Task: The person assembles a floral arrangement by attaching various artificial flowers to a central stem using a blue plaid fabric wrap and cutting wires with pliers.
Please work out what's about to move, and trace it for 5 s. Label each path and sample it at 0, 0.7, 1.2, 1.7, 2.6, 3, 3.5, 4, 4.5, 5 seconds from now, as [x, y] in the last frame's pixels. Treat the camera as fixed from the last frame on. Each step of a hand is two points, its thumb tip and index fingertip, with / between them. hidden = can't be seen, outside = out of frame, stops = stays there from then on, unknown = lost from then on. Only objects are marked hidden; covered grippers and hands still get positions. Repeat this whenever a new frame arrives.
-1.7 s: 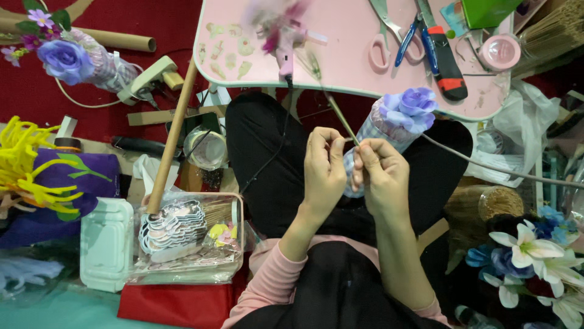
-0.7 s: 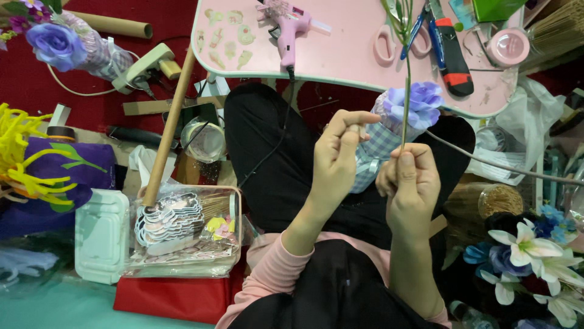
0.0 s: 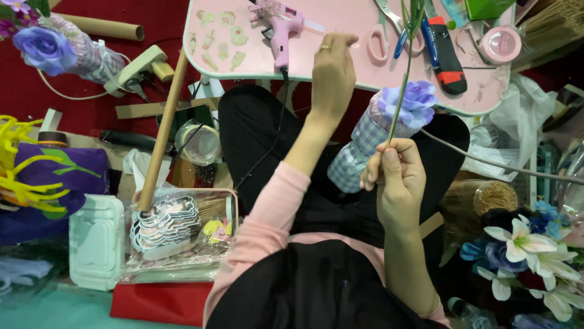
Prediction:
artificial flower sprig with small purple and magenta blooms: [409, 55] [409, 55] [401, 54] [400, 53] [349, 25] [350, 26] [404, 25] [479, 39] [470, 34] [394, 33]
left hand: [346, 51]/[354, 43] [331, 83]/[338, 66] [332, 84]/[335, 74] [334, 83]/[314, 75] [347, 72]/[356, 57] [341, 79]/[351, 61] [362, 110]/[372, 103] [390, 133]/[400, 143] [383, 141]/[402, 137] [365, 142]/[367, 135]
right hand: [390, 150]/[380, 153] [390, 150]/[381, 152] [382, 148]/[373, 146] [379, 148]/[371, 146] [402, 71]/[400, 83] [376, 41]/[416, 33] [381, 46]/[375, 51] [457, 51]/[437, 58] [458, 45]/[438, 54] [416, 29]/[409, 33]

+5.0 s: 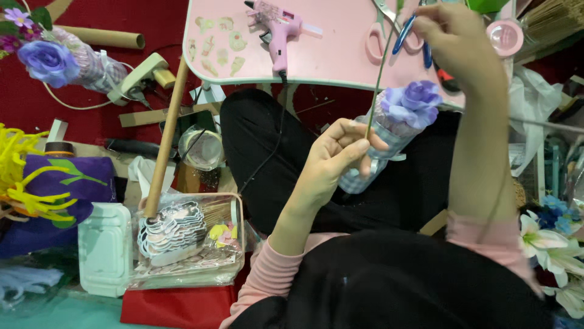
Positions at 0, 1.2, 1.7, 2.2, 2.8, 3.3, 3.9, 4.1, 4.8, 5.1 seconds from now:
artificial flower sprig with small purple and magenta blooms: [392, 32] [349, 48] [369, 53] [389, 49] [380, 54] [369, 53] [390, 49] [382, 57] [366, 61] [369, 61]
blue-handled cutting pliers: [415, 37] [400, 114] [370, 162] [371, 161] [371, 157] [368, 154] [377, 159] [371, 157] [362, 165] [360, 167]
left hand: [367, 143]/[369, 136] [351, 139]/[345, 134] [348, 145]/[346, 137] [345, 145]/[348, 144] [352, 153]/[353, 152] [343, 158]/[346, 153] [351, 146]/[353, 141] [339, 145]/[346, 143] [338, 147]/[339, 148] [336, 148]/[340, 151]
right hand: [416, 26]/[409, 29] [407, 150]/[397, 119] [380, 176]/[362, 153] [381, 171]/[366, 147] [377, 162]/[371, 141] [371, 162]/[365, 142] [377, 166]/[374, 141] [368, 166]/[367, 135] [367, 169]/[358, 149] [363, 169]/[356, 150]

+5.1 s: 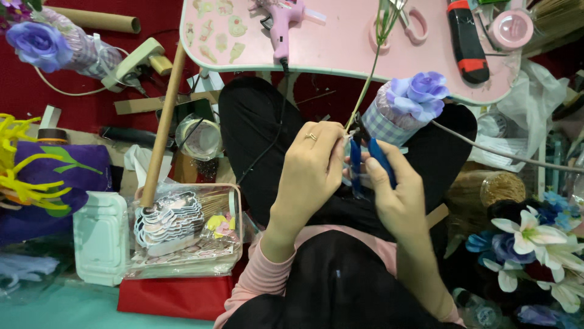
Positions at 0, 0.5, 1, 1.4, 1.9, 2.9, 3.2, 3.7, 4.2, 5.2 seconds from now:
artificial flower sprig with small purple and magenta blooms: [379, 48] [375, 49] [409, 56] [404, 48] [417, 49] [394, 51] [392, 51] [403, 50] [397, 52] [392, 51]
blue-handled cutting pliers: [366, 158] [363, 156] [380, 152] [380, 151] [389, 155] [380, 151] [380, 151] [387, 160] [385, 156] [384, 151]
left hand: [342, 138]/[345, 141] [343, 139]/[346, 144] [341, 136]/[344, 142] [352, 134]/[354, 141] [345, 133]/[349, 143] [361, 143]/[362, 146] [357, 146]/[357, 146] [362, 142]/[360, 146] [363, 146]/[362, 146] [352, 149]/[352, 148]
right hand: [368, 160]/[361, 142] [366, 154]/[363, 138] [384, 158]/[375, 144] [379, 157]/[370, 142] [384, 164]/[380, 137] [389, 162]/[376, 142] [386, 161]/[374, 142] [392, 170]/[378, 149] [393, 164]/[380, 144] [387, 157]/[378, 140]

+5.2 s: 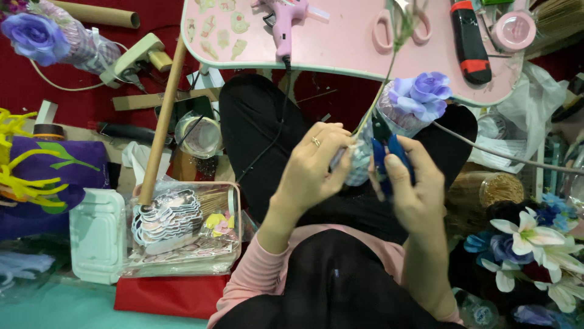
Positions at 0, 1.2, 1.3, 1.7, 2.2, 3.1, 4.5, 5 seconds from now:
artificial flower sprig with small purple and magenta blooms: [396, 49] [410, 55] [411, 55] [415, 58] [413, 57] [397, 55] [430, 69] [427, 68]
blue-handled cutting pliers: [386, 151] [388, 163] [386, 158] [387, 159] [391, 152] [384, 147] [391, 152] [392, 156]
right hand: [389, 157]/[380, 139] [401, 177]/[392, 148] [400, 174]/[389, 146] [399, 176]/[384, 145] [398, 165]/[393, 139] [388, 155]/[392, 138] [403, 164]/[393, 149] [405, 166]/[393, 152]

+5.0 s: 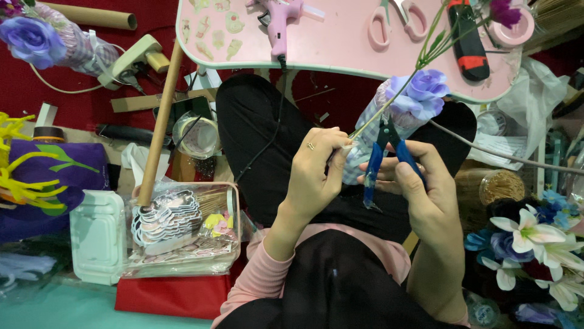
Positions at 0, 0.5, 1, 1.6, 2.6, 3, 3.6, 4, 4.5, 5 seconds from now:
artificial flower sprig with small purple and magenta blooms: [422, 64] [437, 70] [413, 63] [401, 53] [306, 30] [321, 27] [400, 20] [367, 43] [409, 51] [476, 49]
blue-handled cutting pliers: [388, 154] [424, 131] [386, 153] [381, 143] [370, 47] [345, 12] [349, 29] stops
left hand: [345, 148]/[350, 146] [352, 154]/[355, 156] [353, 151]/[355, 149] [359, 147]/[360, 145] [315, 139]/[322, 134] [310, 135]/[315, 134] [350, 143]/[356, 147] [335, 133]/[344, 127] [341, 142]/[347, 126] [314, 121]/[315, 113]
right hand: [400, 164]/[389, 150] [432, 147]/[426, 133] [398, 162]/[388, 151] [387, 151]/[388, 134] [367, 58]/[381, 21] [340, 24]/[347, 4] [361, 133]/[368, 129] [389, 130]/[377, 123] [382, 138]/[381, 117] [392, 127]/[389, 121]

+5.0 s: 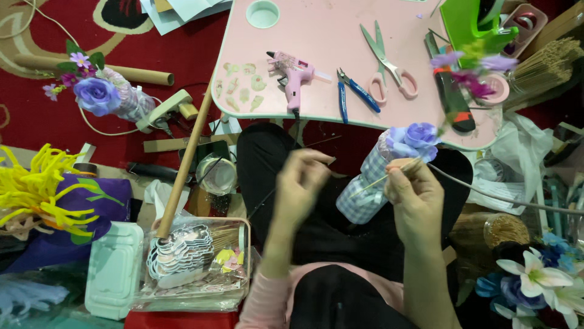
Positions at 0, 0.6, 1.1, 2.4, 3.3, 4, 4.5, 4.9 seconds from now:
artificial flower sprig with small purple and magenta blooms: [454, 110] [448, 113] [454, 114] [397, 112] [432, 117] [360, 129] [393, 121] [389, 129]
short thin wooden stick: [372, 186] [368, 201] [373, 205] hidden hidden [335, 184] [276, 131] [241, 100]
left hand: [325, 164]/[325, 157] [257, 109]/[254, 117] [259, 109]/[260, 128] [365, 186]/[377, 189] [340, 196]/[355, 180] [359, 198]/[359, 186] [249, 116]/[244, 121] [236, 111]/[229, 112]
right hand: [391, 169]/[388, 165] [386, 173]/[392, 172] [392, 170]/[398, 173] [369, 174]/[372, 180] [407, 174]/[411, 177] [363, 193]/[362, 183] [381, 198]/[381, 185] [380, 196]/[379, 187]

